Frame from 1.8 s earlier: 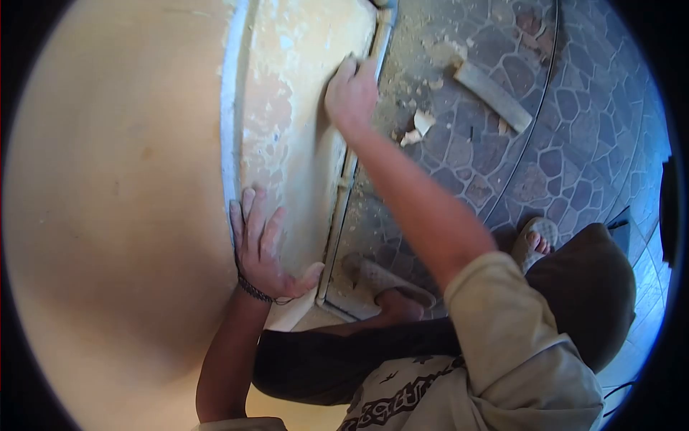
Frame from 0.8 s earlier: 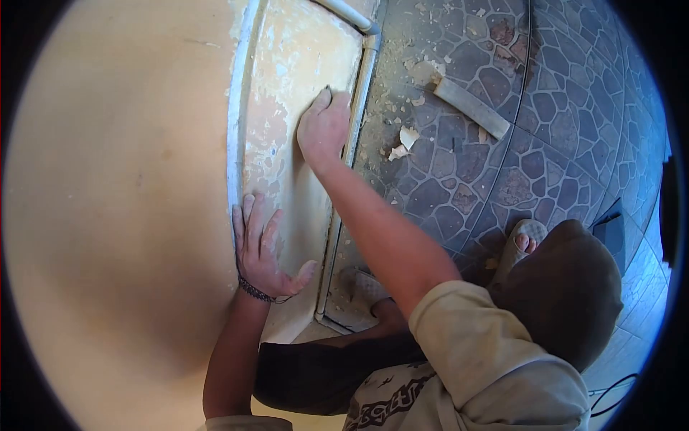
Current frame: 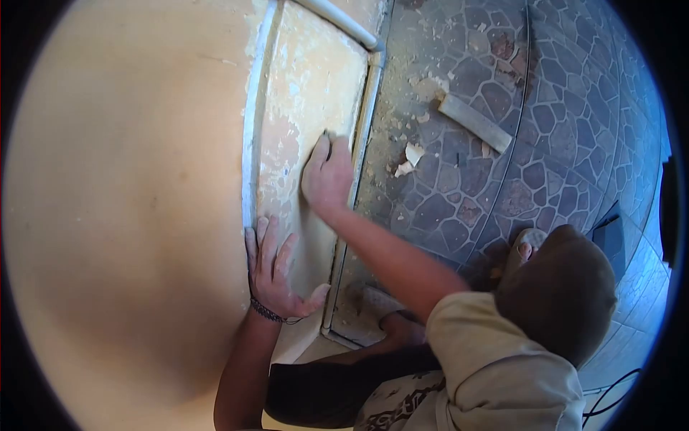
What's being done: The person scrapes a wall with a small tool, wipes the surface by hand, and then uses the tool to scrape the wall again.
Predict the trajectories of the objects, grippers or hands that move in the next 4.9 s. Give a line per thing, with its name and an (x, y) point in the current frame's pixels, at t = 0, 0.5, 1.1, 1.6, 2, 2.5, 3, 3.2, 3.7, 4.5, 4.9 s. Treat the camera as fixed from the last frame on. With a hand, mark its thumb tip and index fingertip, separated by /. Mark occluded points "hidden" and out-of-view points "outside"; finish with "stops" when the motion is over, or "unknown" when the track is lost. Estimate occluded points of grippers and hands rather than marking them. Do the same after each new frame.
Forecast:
folded dark gray sandpaper: (327, 137) (336, 112) (346, 112) (335, 104) (354, 108) (315, 128) (345, 111) (331, 122) (325, 125) (306, 67) (291, 93)
left hand: (326, 280)/(290, 232) (328, 278)/(295, 230) (326, 276)/(294, 228) (325, 277)/(294, 230) (327, 276)/(292, 229) (325, 276)/(291, 232) (325, 274)/(290, 229) (325, 275)/(292, 229) (326, 277)/(289, 230) (325, 279)/(286, 232) (323, 285)/(279, 239)
right hand: (327, 129)/(330, 132) (335, 109)/(333, 120) (336, 116)/(336, 124) (330, 104)/(332, 110) (338, 108)/(341, 113) (313, 129)/(316, 135) (342, 107)/(341, 117) (328, 126)/(332, 131) (326, 113)/(330, 120) (296, 55)/(299, 67) (278, 87)/(281, 91)

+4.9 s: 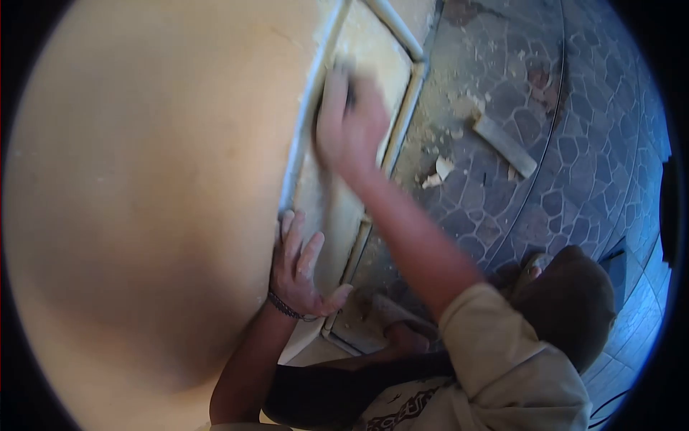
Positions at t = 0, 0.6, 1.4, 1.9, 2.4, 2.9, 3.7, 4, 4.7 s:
folded dark gray sandpaper: (349, 88) (334, 128) (329, 137) (326, 147) (356, 164) (415, 76) (311, 156) (286, 248) (373, 226)
right hand: (338, 80)/(338, 84) (320, 123)/(327, 111) (323, 126)/(323, 119) (313, 136)/(318, 117) (356, 151)/(351, 159) (429, 53)/(384, 47) (337, 116)/(310, 142) (301, 285)/(274, 185) (384, 213)/(396, 184)

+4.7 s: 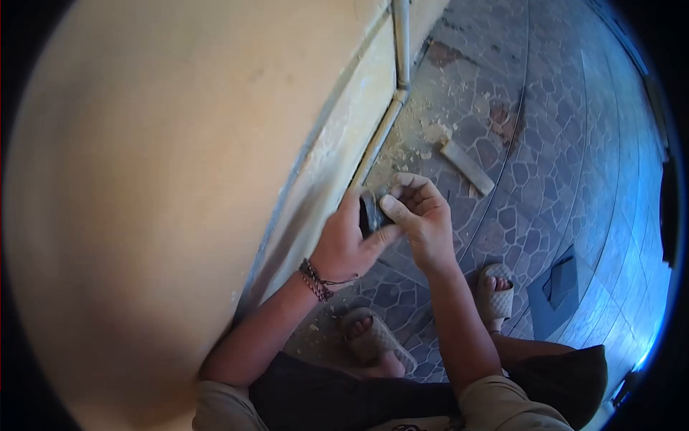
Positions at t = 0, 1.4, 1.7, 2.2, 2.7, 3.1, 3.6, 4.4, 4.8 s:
folded dark gray sandpaper: (372, 213) hidden hidden hidden hidden hidden (303, 237) hidden hidden
left hand: (402, 229)/(371, 197) (333, 154)/(348, 125) (334, 160)/(348, 129) (344, 139)/(360, 106) (305, 210)/(320, 173) (311, 202)/(322, 166) (294, 243)/(303, 209) (289, 259)/(301, 226) (301, 231)/(309, 195)
right hand: (387, 198)/(396, 175) (494, 211)/(493, 208) (457, 208)/(456, 205) (435, 183)/(423, 171) (430, 208)/(417, 174) (428, 208)/(415, 175) unknown

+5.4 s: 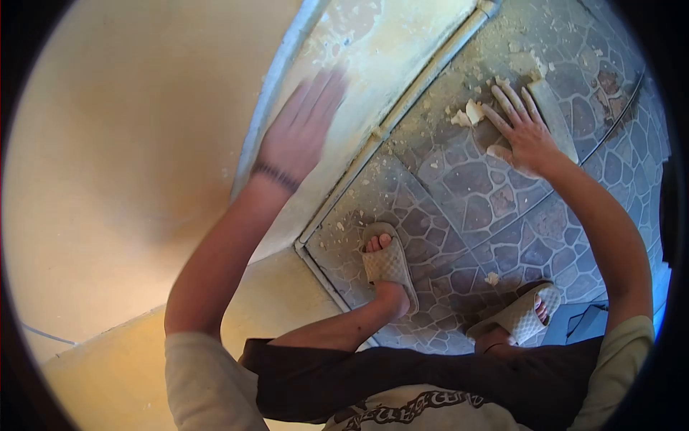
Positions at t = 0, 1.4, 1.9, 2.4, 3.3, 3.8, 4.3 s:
folded dark gray sandpaper: hidden hidden (332, 83) (298, 145) (319, 109) (320, 112) (313, 107)
left hand: (316, 118)/(336, 83) (357, 28)/outside (310, 106)/(321, 68) (292, 149)/(301, 113) (318, 143)/(325, 106) (308, 151)/(307, 117) (269, 179)/(279, 150)

